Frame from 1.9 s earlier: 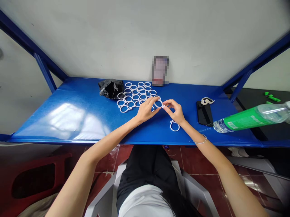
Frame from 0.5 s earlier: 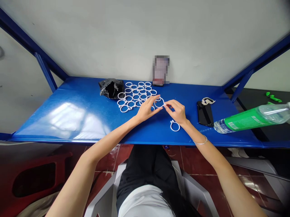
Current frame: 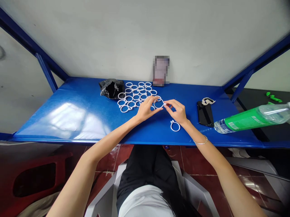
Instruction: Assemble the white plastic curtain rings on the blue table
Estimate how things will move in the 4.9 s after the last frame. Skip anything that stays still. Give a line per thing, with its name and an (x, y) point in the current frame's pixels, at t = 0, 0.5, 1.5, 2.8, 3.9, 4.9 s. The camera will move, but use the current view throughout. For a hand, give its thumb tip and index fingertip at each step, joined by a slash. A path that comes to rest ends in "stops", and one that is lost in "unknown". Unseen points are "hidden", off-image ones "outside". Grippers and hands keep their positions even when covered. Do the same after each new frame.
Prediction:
left hand: (162, 108)/(159, 98) (163, 109)/(159, 100) (160, 106)/(155, 110) (163, 108)/(161, 102) (164, 110)/(159, 108) (164, 111)/(161, 103)

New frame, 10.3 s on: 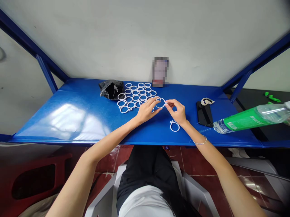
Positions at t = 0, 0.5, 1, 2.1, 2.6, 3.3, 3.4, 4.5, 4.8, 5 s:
left hand: (161, 108)/(160, 102) (161, 108)/(160, 97) (162, 109)/(160, 99) (162, 110)/(159, 100) (162, 109)/(159, 102) (159, 102)/(152, 111) (158, 102)/(152, 111) (163, 113)/(159, 106) stops
right hand: (165, 105)/(164, 103) (165, 105)/(164, 104) (165, 105)/(164, 104) (166, 106)/(164, 104) (165, 105)/(164, 104) (162, 109)/(160, 108) (162, 109)/(160, 107) (164, 108)/(162, 110) (164, 108)/(161, 109) (163, 108)/(161, 107)

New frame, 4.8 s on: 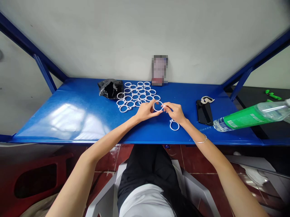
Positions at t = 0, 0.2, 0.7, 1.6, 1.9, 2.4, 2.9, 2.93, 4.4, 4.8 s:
left hand: (163, 111)/(159, 105) (162, 110)/(158, 105) (162, 110)/(157, 106) (162, 111)/(158, 105) (162, 111)/(157, 105) (162, 110)/(157, 107) (162, 111)/(156, 107) (162, 111)/(156, 107) (162, 109)/(158, 99) (163, 110)/(159, 100)

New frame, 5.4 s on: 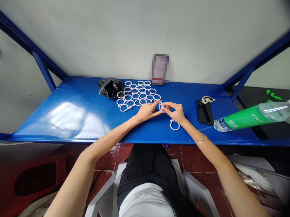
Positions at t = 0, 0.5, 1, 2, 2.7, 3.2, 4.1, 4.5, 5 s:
left hand: (164, 111)/(161, 101) (164, 112)/(161, 102) (164, 113)/(162, 102) (164, 113)/(162, 102) (165, 113)/(161, 105) (161, 102)/(160, 114) (155, 94)/(156, 114) (165, 110)/(161, 101) (164, 112)/(161, 102)

